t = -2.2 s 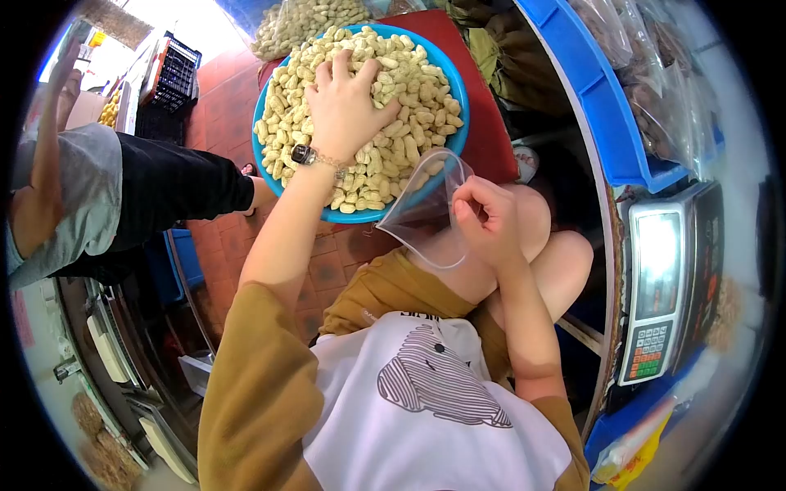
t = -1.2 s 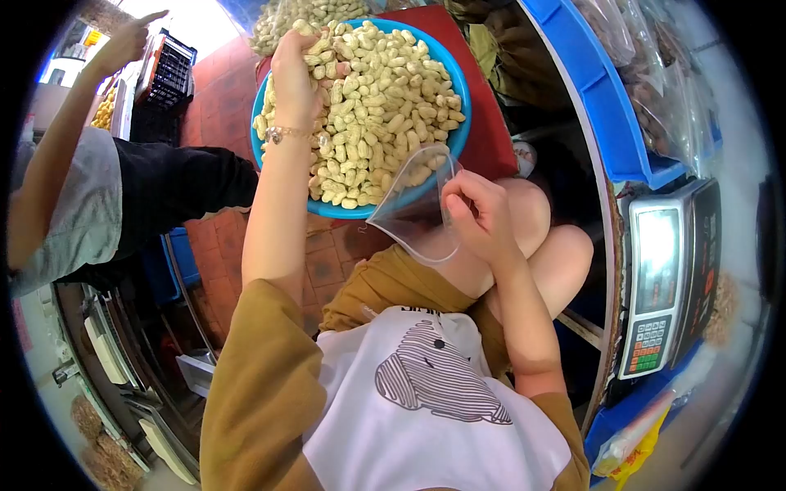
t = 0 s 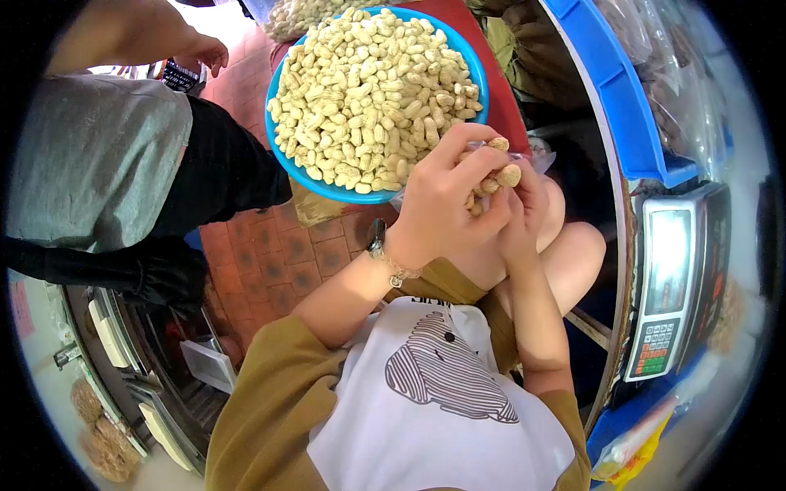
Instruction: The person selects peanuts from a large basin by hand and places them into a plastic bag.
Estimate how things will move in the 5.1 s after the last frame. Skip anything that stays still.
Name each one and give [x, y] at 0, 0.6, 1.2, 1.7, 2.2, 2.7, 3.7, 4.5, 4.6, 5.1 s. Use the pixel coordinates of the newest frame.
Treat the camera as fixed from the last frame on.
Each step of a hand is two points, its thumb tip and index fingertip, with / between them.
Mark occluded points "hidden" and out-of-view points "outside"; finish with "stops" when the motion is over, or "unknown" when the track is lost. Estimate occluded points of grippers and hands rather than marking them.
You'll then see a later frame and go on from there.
clear plastic zip bag: [522, 166] [498, 159] [485, 184] [480, 183] [482, 183] [478, 184] [474, 186] [475, 183] [472, 185] [462, 188]
handful of peanuts: [491, 178] [501, 196] hidden hidden hidden hidden hidden hidden hidden hidden
few peanuts in shell: hidden hidden hidden hidden hidden hidden hidden [391, 57] [376, 62] [345, 79]
left hand: [499, 188]/[504, 163] [489, 207]/[493, 185] [581, 348]/[631, 342] [536, 365]/[592, 327] [411, 91]/[376, 44] [373, 72]/[366, 51] [400, 96]/[402, 91] [388, 51]/[385, 38] [367, 62]/[360, 46] [355, 86]/[345, 65]
right hand: [499, 178]/[492, 180] [522, 181]/[516, 189] [542, 175]/[532, 186] [539, 175]/[528, 184] [534, 173]/[526, 185] [532, 175]/[522, 184] [514, 175]/[510, 186] [514, 179]/[513, 188] [512, 179]/[512, 188] [502, 176]/[501, 186]

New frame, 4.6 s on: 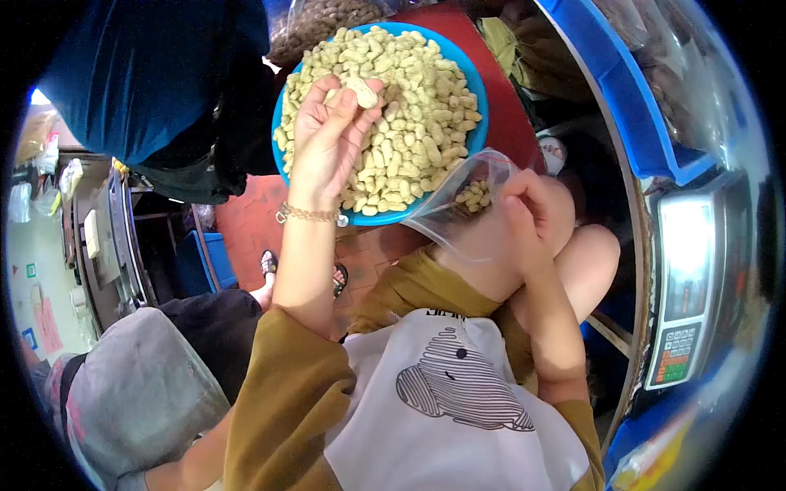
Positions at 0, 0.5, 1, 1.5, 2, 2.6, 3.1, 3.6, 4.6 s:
clear plastic zip bag: [464, 206] [459, 207] [451, 208] [443, 205] [448, 201] [452, 198] [501, 198] [530, 191] [539, 191]
few peanuts in shell: [356, 92] [337, 107] hidden hidden hidden hidden hidden hidden hidden
handful of peanuts: hidden hidden hidden hidden [317, 86] [370, 122] [469, 160] [513, 180] hidden
left hand: [346, 94]/[339, 77] [347, 113]/[335, 93] [381, 104]/[359, 81] [382, 100]/[360, 85] [306, 69]/[315, 73] [332, 90]/[365, 85] [487, 146]/[484, 145] [516, 189]/[513, 183] [496, 227]/[505, 221]
right hand: [505, 196]/[507, 205] [498, 192]/[499, 202] [488, 197]/[488, 203] [483, 192]/[482, 198] [487, 185]/[489, 193] [485, 196]/[485, 190] [524, 186]/[515, 191] [555, 178]/[543, 186] [586, 190]/[615, 186]

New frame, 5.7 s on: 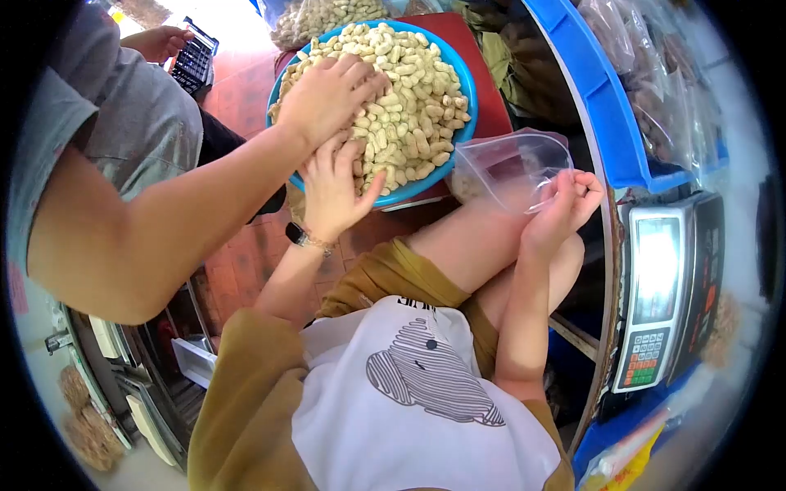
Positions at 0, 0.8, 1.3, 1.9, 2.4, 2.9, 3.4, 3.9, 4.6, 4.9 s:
clear plastic zip bag: [510, 169] [494, 171] [479, 175] [471, 178] [471, 177] [485, 191] [520, 164] [516, 161] [506, 164] [474, 168]
handful of peanuts: hidden hidden hidden [377, 84] [365, 85] [487, 155] [497, 155] hidden hidden hidden
left hand: [380, 175]/[358, 141] [384, 119]/[373, 77] [383, 103]/[379, 71] [388, 91]/[388, 74] [383, 80]/[381, 72] [505, 142]/[513, 143] [514, 159]/[517, 146] [521, 176]/[528, 158] [484, 191]/[478, 178] [378, 128]/[369, 96]
right hand: [567, 171]/[577, 175] [540, 168]/[554, 167] [521, 165]/[536, 161] [517, 166]/[530, 161] [518, 166]/[529, 160] [511, 167]/[525, 162] [529, 166]/[541, 162] [531, 165]/[542, 163] [546, 161]/[552, 161] [527, 158]/[527, 155]

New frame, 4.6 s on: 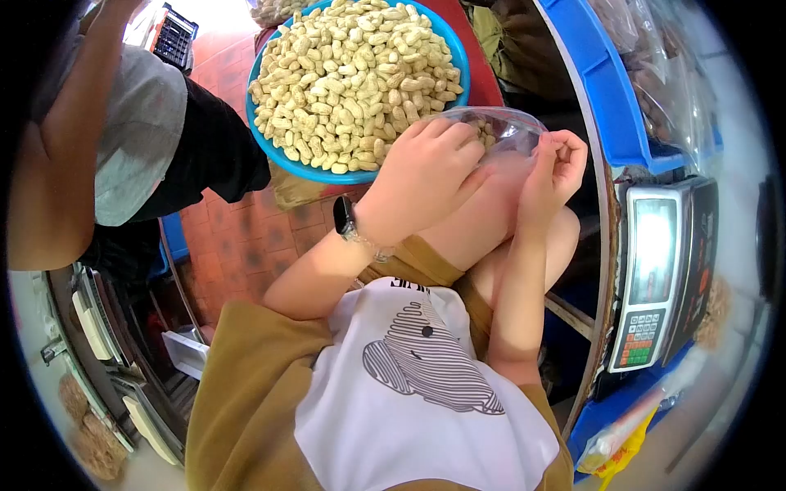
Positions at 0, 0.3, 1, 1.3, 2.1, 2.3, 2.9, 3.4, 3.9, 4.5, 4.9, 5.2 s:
clear plastic zip bag: [504, 137] [469, 142] [463, 145] [462, 144] [466, 145] [467, 146] [463, 145] [479, 148] [511, 144] [524, 126] [515, 127] [509, 140]
handful of peanuts: hidden hidden hidden hidden [359, 65] [349, 53] [325, 27] [453, 95] [511, 137] [520, 141] hidden hidden
left hand: [483, 165]/[475, 152] [367, 100]/[357, 66] [363, 93]/[352, 55] [366, 89]/[363, 55] [362, 73]/[366, 61] [353, 58]/[355, 43] [330, 20]/[332, 13] [447, 77]/[448, 60] [510, 130]/[522, 120] [512, 143]/[520, 134] [500, 155]/[504, 137] [455, 151]/[460, 137]
right hand: [545, 136]/[552, 136] [526, 132]/[525, 129] [515, 135]/[512, 129] [513, 134]/[511, 130] [516, 134]/[512, 129] [516, 134]/[510, 129] [512, 134]/[509, 132] [507, 137]/[520, 124] [524, 137]/[549, 123] [536, 134]/[553, 125] [539, 134]/[548, 128] [565, 141]/[573, 137]

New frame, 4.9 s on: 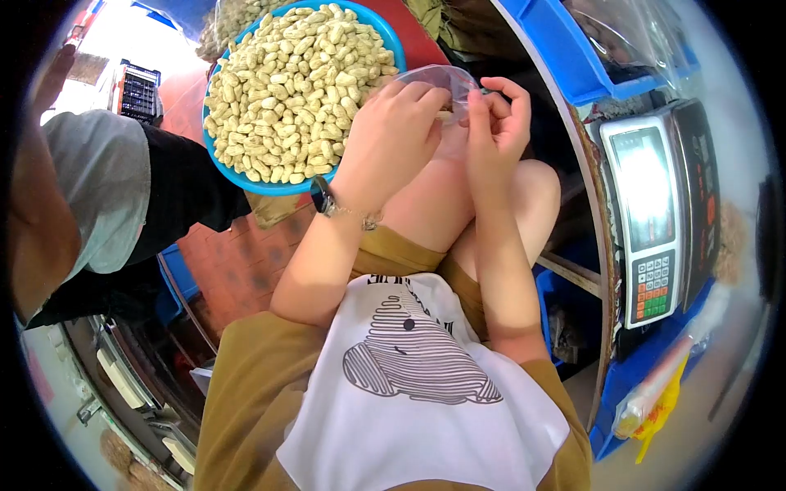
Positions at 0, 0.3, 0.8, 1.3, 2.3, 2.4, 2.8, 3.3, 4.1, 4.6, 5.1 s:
clear plastic zip bag: [447, 91] [446, 106] [446, 98] [443, 89] [429, 98] [427, 100] [431, 99] [432, 99] [428, 100] stops
left hand: [439, 123]/[439, 105] [384, 133]/[386, 118] [377, 114]/[393, 97] [389, 122]/[395, 95] [338, 121]/[341, 93] [357, 121]/[365, 94] [359, 87]/[345, 51] [340, 83]/[321, 56] [353, 83]/[327, 49] [361, 77]/[341, 52] [338, 62]/[328, 46]
right hand: [474, 91]/[484, 82] [506, 90]/[514, 84] [506, 98]/[516, 92] [491, 80]/[505, 67] [484, 78]/[474, 74] [484, 79]/[476, 74] [488, 80]/[479, 75] [490, 81]/[480, 76] [487, 82]/[478, 78] [484, 83]/[476, 79] [476, 83]/[470, 77]

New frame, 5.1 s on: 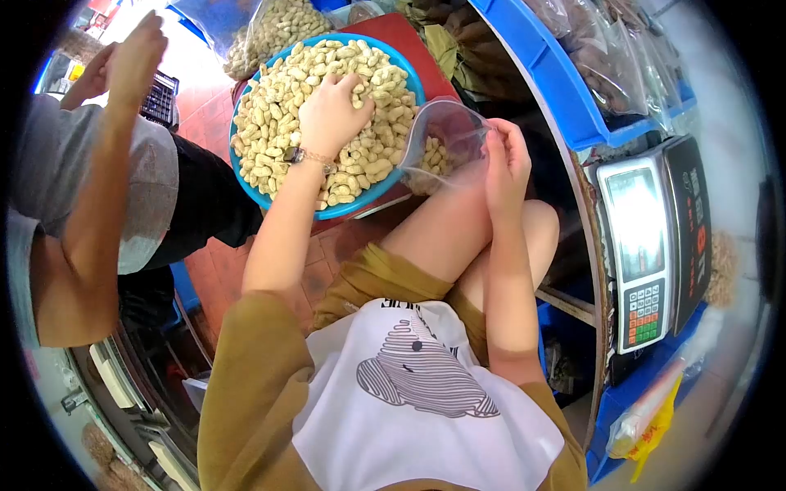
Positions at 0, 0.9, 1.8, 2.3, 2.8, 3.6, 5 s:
clear plastic zip bag: [442, 145] [436, 146] [399, 155] [389, 162] [473, 140] [441, 151] [439, 152]
handful of peanuts: [354, 95] [332, 109] [485, 142] [470, 141] [458, 154] hidden hidden
left hand: [367, 100]/[358, 84] [315, 86]/[343, 72] [499, 132]/[499, 120] [480, 142]/[477, 125] [474, 148]/[474, 132] [373, 140]/[363, 130] [352, 106]/[350, 102]

